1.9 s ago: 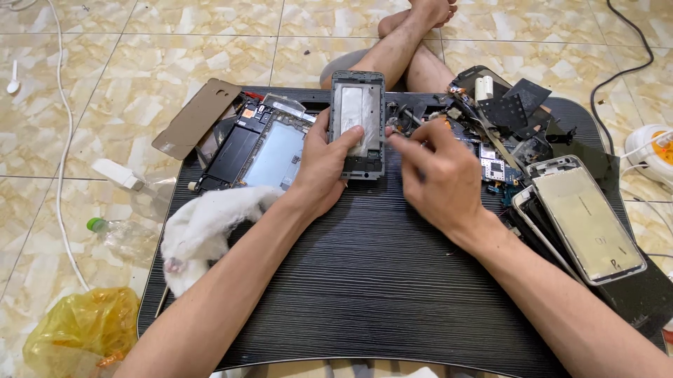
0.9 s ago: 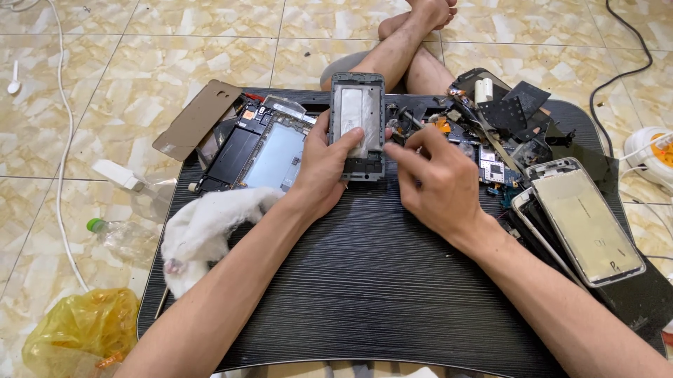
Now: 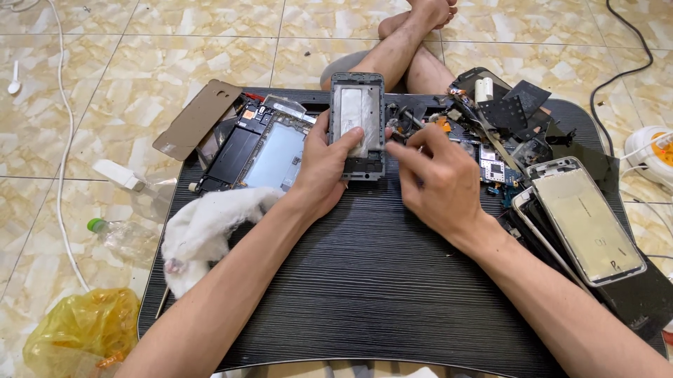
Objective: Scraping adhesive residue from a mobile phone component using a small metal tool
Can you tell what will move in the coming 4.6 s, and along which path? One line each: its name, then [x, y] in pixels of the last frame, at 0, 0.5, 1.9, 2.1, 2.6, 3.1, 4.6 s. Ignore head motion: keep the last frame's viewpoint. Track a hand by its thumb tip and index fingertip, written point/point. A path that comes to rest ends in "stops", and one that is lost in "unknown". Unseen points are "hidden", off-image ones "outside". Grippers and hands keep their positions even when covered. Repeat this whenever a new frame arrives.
small metal scraping tool: [389, 146] [392, 139] [390, 133] [388, 139] [393, 131] stops
left hand: [372, 127]/[354, 101] [362, 128]/[346, 106] [361, 129]/[345, 106] [362, 128]/[348, 106] [367, 131]/[355, 107] [367, 131]/[354, 106] [375, 137]/[361, 119]
right hand: [406, 153]/[387, 151] [411, 148]/[393, 144] [411, 142]/[390, 136] [410, 144]/[386, 141] [418, 144]/[393, 133] [421, 139]/[393, 129] [423, 141]/[398, 128]

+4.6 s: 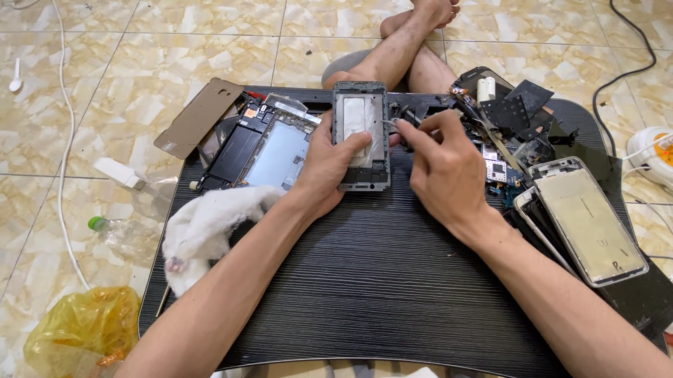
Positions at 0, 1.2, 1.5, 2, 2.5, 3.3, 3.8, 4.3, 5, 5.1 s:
gray phone mid-frame: [362, 135] [360, 135] [362, 137] [363, 139] [365, 146] [364, 156] stops
left hand: [376, 135]/[363, 117] [370, 132]/[356, 113] [374, 134]/[360, 115] [375, 136]/[361, 115] [383, 147]/[368, 121] [398, 143]/[377, 122] [382, 141]/[365, 117] [385, 122]/[333, 107] [387, 125]/[337, 107] [389, 124]/[339, 105]
right hand: [425, 140]/[400, 126] [420, 147]/[397, 133] [421, 141]/[394, 131] [420, 140]/[394, 126] [426, 131]/[400, 120] [422, 138]/[397, 123] [421, 138]/[394, 127] [415, 144]/[388, 129] [415, 143]/[386, 129] [416, 138]/[389, 122]

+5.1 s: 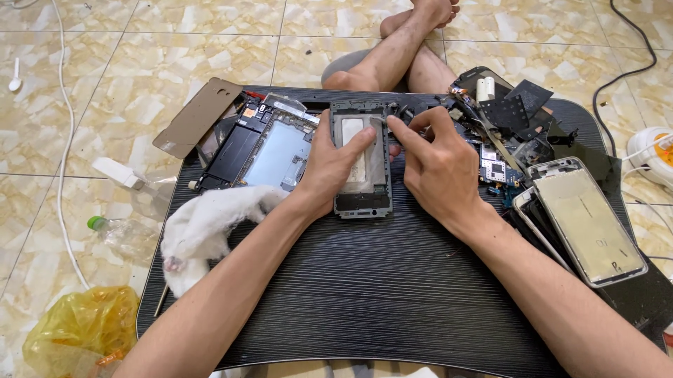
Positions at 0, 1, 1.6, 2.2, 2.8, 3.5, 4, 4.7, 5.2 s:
left hand: [387, 123]/[339, 105] [384, 123]/[342, 107] [382, 124]/[336, 106] [383, 125]/[333, 108] [375, 128]/[337, 106] [372, 132]/[339, 107] [376, 130]/[331, 106] stops

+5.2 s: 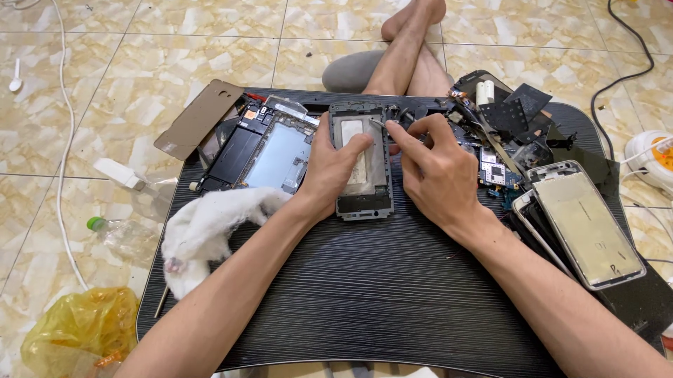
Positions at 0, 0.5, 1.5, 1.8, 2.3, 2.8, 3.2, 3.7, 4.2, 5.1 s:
gray phone mid-frame: [361, 161] [361, 162] [362, 161] [362, 162] [363, 161] [364, 162] [364, 161] [364, 161] [362, 162] [372, 167]
left hand: [382, 131]/[334, 108] [381, 131]/[333, 108] [376, 135]/[338, 108] [375, 133]/[338, 107] [373, 134]/[354, 112] [372, 134]/[359, 117] [377, 134]/[351, 112] [382, 132]/[335, 109] [370, 138]/[346, 110] [362, 120]/[392, 126]

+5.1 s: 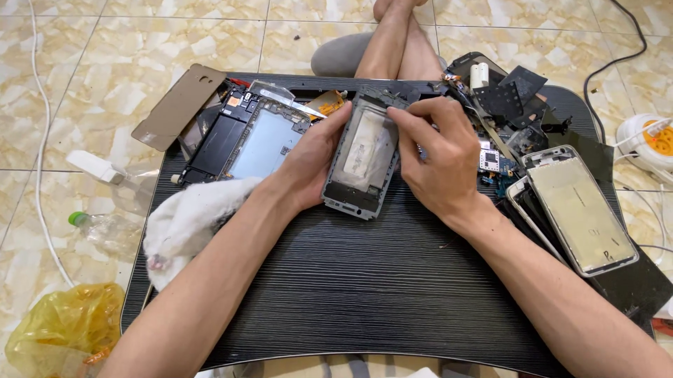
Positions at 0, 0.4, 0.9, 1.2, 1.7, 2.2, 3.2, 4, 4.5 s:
small metal scraping tool: [386, 111] [389, 115] [383, 119] [382, 126] [375, 137] [371, 139] [364, 155] [359, 156] [357, 155]
left hand: [351, 106]/[382, 112] [355, 111]/[384, 120] [358, 107]/[392, 115] [355, 109]/[383, 118] [352, 109]/[384, 117] [352, 106]/[384, 112] [353, 104]/[384, 112] [343, 101]/[372, 102] [341, 102]/[367, 103]
right hand: [406, 118]/[387, 110] [411, 119]/[395, 117] [406, 122]/[389, 122] [401, 128]/[383, 130] [396, 137]/[377, 142] [395, 137]/[378, 143] [387, 151]/[367, 160] stops

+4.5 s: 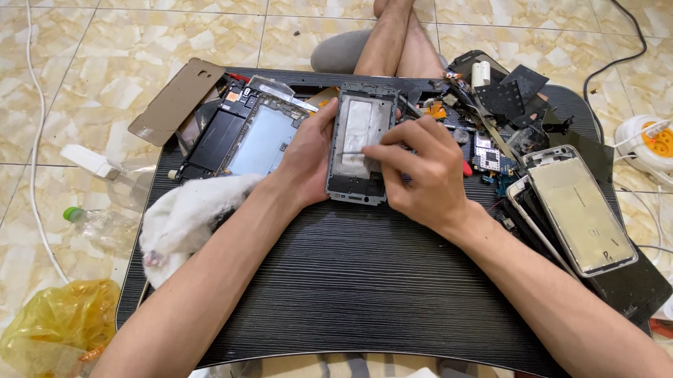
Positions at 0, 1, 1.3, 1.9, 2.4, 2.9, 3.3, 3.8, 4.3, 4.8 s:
gray phone mid-frame: [362, 145] [361, 145] [361, 144] [363, 145] [359, 139] [347, 131] [339, 121] [353, 138] [358, 146] [356, 155]
small metal scraping tool: [357, 153] [356, 160] [359, 154] [359, 146] [420, 110] [430, 107] [424, 112] [413, 117] [401, 113] hidden
left hand: [341, 100]/[368, 101] [341, 94]/[377, 97] [343, 94]/[375, 95] [341, 97]/[375, 99] [332, 81]/[370, 88] [352, 119]/[350, 83] [308, 73]/[345, 72] [322, 80]/[367, 90] [334, 81]/[380, 102] [340, 92]/[380, 113]
right hand: [387, 148]/[366, 155] [382, 155]/[360, 166] [387, 150]/[365, 156] [390, 143]/[368, 151] [442, 117]/[421, 104] [454, 121]/[435, 107] [433, 123]/[426, 116] [414, 126]/[413, 120] [431, 112]/[405, 112] [369, 136]/[357, 141]

